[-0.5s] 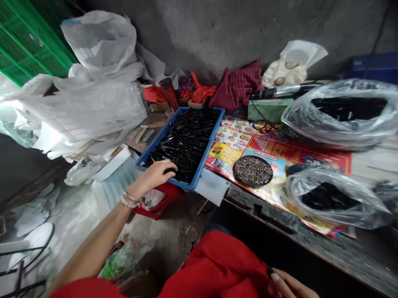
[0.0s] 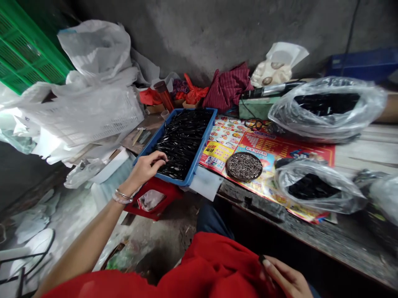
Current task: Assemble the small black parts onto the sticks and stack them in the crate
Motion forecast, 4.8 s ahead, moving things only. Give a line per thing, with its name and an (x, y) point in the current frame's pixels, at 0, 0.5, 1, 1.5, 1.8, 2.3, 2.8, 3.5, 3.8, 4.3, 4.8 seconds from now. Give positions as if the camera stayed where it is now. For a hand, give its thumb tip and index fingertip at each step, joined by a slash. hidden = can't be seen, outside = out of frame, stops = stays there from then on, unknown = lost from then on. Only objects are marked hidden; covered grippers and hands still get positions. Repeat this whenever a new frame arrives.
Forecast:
black plastic stick: hidden (258, 253) (307, 256) (324, 260) (304, 251) (298, 250) (299, 254) (296, 264) (294, 258) (379, 218) hidden
black plastic stick: (158, 162) (232, 209) (273, 237) (292, 243) (274, 234) (268, 232) (267, 238) (293, 259) (292, 255) (377, 216) hidden
left hand: (165, 161)/(167, 160) (220, 192)/(216, 188) (268, 238)/(276, 243) (287, 241)/(289, 250) (275, 234)/(274, 245) (278, 237)/(274, 246) (277, 243)/(277, 251) (279, 236)/(283, 240) (278, 236)/(286, 243) (317, 114)/(341, 106) (288, 119)/(298, 121)

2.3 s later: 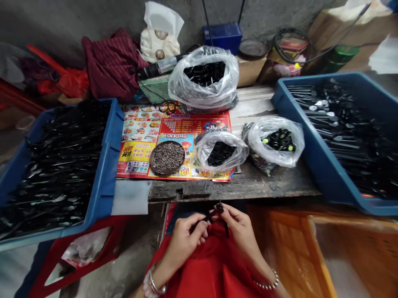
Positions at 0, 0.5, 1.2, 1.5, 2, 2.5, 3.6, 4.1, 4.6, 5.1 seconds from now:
black plastic stick: (224, 222) (225, 225) (224, 237) (222, 233) (250, 174) hidden hidden (232, 177) (228, 213) (226, 221)
black plastic stick: (203, 220) (203, 225) (222, 234) (220, 231) (248, 173) hidden hidden (231, 177) (227, 213) (224, 220)
small black plastic cap with stem: hidden hidden hidden hidden hidden hidden hidden hidden (215, 133) (212, 206)
left hand: (209, 221)/(211, 228) (210, 226)/(214, 230) (209, 220)/(212, 221) (208, 221)/(215, 223) (196, 93)/(208, 81) (183, 102)/(193, 102) (186, 76)/(188, 76) (186, 80)/(191, 81) (217, 130)/(209, 127) (216, 205)/(209, 198)
right hand: (220, 210)/(215, 206) (219, 212)/(213, 213) (214, 224)/(211, 234) (216, 220)/(213, 235) (234, 169)/(226, 173) (214, 103)/(212, 110) (223, 102)/(217, 111) (229, 171)/(216, 183) (230, 212)/(221, 225) (222, 216)/(218, 227)

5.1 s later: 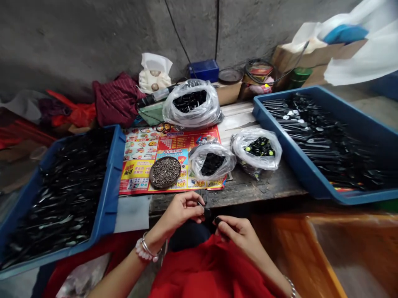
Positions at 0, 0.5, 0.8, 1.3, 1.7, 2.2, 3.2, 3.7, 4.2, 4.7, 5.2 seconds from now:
black plastic stick: (221, 226) (222, 231) (223, 230) (222, 238) (221, 237) (216, 236) (224, 239) (222, 237) (218, 233) stops
black plastic stick: (220, 226) (221, 231) (222, 230) (221, 238) (219, 237) (215, 236) (223, 239) (221, 237) (217, 233) stops
small black plastic cap with stem: (206, 212) (209, 220) (212, 220) (210, 229) (209, 229) (205, 227) (211, 217) (210, 217) (209, 219) (211, 222) (205, 219)
left hand: (209, 210)/(204, 205) (209, 220)/(209, 219) (210, 222)/(216, 221) (209, 234)/(215, 229) (210, 235)/(218, 230) (161, 182)/(164, 175) (169, 176)/(171, 176) (166, 177)/(166, 175) (204, 217)/(208, 218) (206, 220)/(214, 221) (207, 224)/(208, 216)
right hand: (217, 222)/(215, 234) (213, 225)/(211, 240) (214, 222)/(210, 233) (213, 230)/(217, 247) (212, 229)/(217, 247) (209, 231)/(214, 247) (214, 221)/(211, 234) (213, 222)/(209, 231) (210, 221)/(206, 231) (210, 223)/(205, 235) (210, 226)/(206, 242)

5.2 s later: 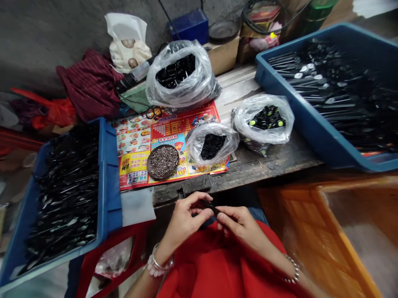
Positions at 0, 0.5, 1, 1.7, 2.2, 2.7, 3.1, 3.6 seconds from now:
black plastic stick: (224, 218) (224, 219) (221, 214) (204, 206) (207, 202) (210, 201) (209, 202) (219, 210)
black plastic stick: (223, 218) (223, 219) (220, 214) (203, 206) (206, 202) (208, 201) (208, 202) (218, 210)
small black plastic cap with stem: (210, 206) (209, 206) (207, 202) (212, 196) (214, 188) (215, 187) (215, 188) (223, 196)
left hand: (212, 211)/(212, 202) (213, 211)/(210, 201) (211, 205)/(210, 202) (213, 199)/(210, 194) (215, 196)/(211, 187) (214, 196)/(213, 190) (214, 197)/(212, 190) (220, 205)/(220, 197)
right hand: (215, 213)/(213, 227) (214, 214)/(213, 229) (217, 209)/(214, 219) (264, 121)/(260, 124) (231, 194)/(230, 200) (204, 223)/(205, 221) (205, 228)/(201, 225) (228, 204)/(223, 196)

